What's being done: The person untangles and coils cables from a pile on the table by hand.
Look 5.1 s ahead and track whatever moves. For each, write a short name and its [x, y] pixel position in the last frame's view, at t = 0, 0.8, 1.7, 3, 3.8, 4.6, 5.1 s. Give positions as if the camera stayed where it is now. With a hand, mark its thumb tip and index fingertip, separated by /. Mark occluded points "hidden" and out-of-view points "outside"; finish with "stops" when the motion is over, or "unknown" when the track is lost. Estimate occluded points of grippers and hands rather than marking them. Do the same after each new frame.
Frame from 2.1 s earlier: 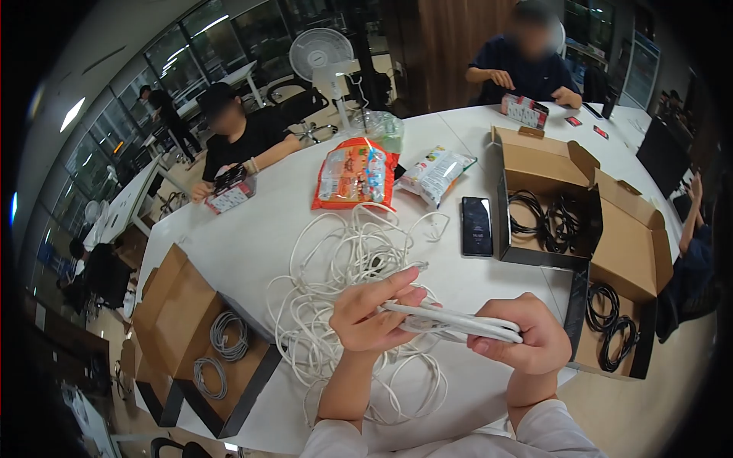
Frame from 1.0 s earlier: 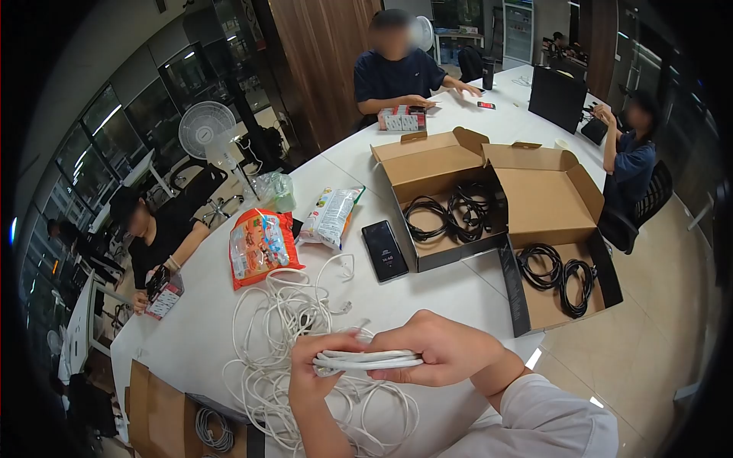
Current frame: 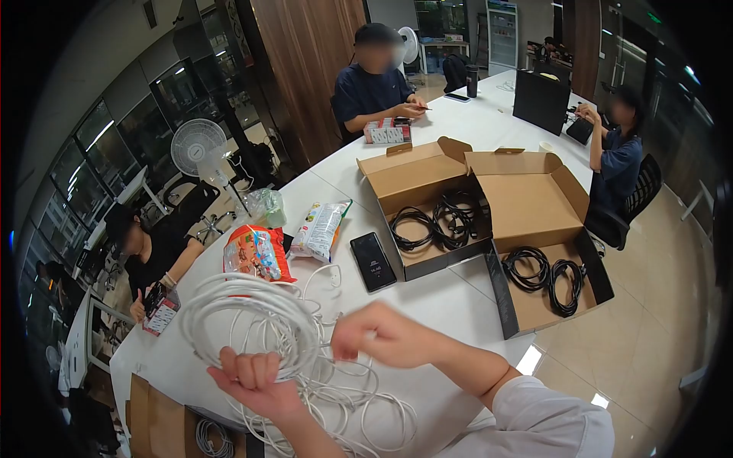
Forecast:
coiled thick white cable: [249, 326] [181, 368] [170, 364] [84, 315] [151, 391] [161, 393] [182, 377]
tangled pile of white cables: [307, 364] [307, 364] [319, 374] [328, 383] [340, 380] [342, 382] [353, 373]
left hand: [204, 365]/[233, 379] [171, 426]/[201, 428] [165, 425]/[194, 423] [75, 387]/[114, 402] [143, 415]/[164, 420] [155, 421]/[177, 427] [167, 405]/[188, 415]
right hand: [336, 347]/[337, 352] [321, 360]/[310, 338] [341, 289]/[345, 289] [374, 365]/[357, 352] [333, 264]/[337, 266] [317, 276]/[324, 283] [367, 277]/[373, 285]

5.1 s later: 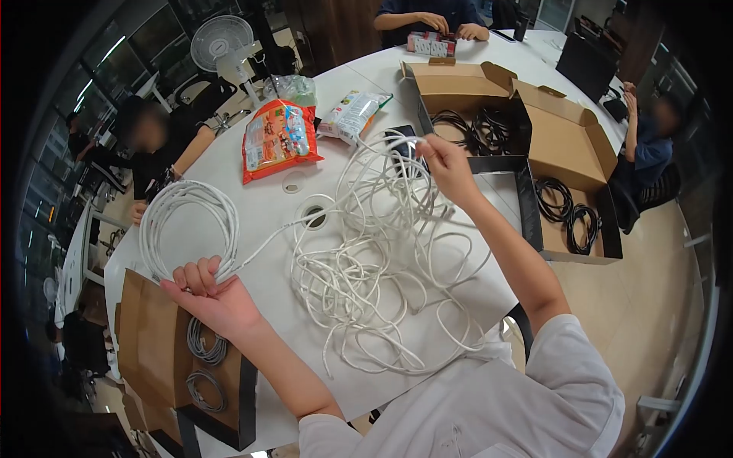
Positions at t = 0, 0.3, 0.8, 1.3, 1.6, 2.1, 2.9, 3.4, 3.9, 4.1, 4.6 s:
coiled thick white cable: [190, 235] [194, 231] [216, 215] [230, 208] [203, 203] [160, 230] [170, 236] [192, 211] [182, 215] [208, 205] [207, 210]
tangled pile of white cables: [378, 258] [384, 260] [385, 236] [385, 256] stops
left hand: [163, 278]/[188, 291] [164, 277]/[190, 288] [183, 262]/[212, 278] [194, 263]/[227, 279] [171, 275]/[209, 289] [140, 302]/[176, 315] [146, 296]/[177, 311] [158, 267]/[186, 287] [149, 267]/[172, 281] [171, 245]/[193, 257] [178, 249]/[197, 262]
right hand: [421, 146]/[423, 158] [433, 179]/[432, 186] [451, 219]/[447, 215] [469, 226]/[466, 218] [485, 233]/[480, 219] [477, 208]/[473, 188] [469, 251]/[462, 249] [479, 147]/[465, 126] [419, 109]/[398, 103] [444, 99]/[394, 96] [329, 212]/[319, 225]

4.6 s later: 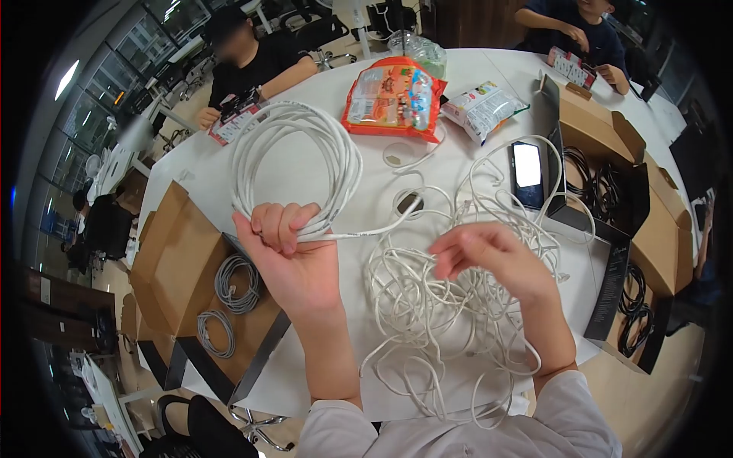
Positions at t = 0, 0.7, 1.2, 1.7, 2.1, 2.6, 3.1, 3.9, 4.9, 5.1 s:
coiled thick white cable: [297, 171] [480, 204] [498, 225] [509, 246] [518, 267] [498, 279] [491, 280] [502, 274] [527, 267] [527, 263]
left hand: [240, 210]/[263, 236] [397, 196]/[413, 240] [441, 202]/[440, 245] [465, 213]/[456, 254] [495, 242]/[474, 273] [498, 256]/[487, 229] [439, 203]/[490, 239] [488, 260]/[469, 194] [511, 303]/[500, 201] [515, 296]/[491, 184]
right hand: [460, 237]/[435, 241] [553, 190]/[531, 153] [525, 207]/[565, 149] [525, 222]/[529, 167] [519, 245]/[517, 198] [502, 257]/[494, 218] [492, 251]/[486, 232] [507, 236]/[498, 212] [541, 223]/[536, 192] [542, 219]/[539, 188]

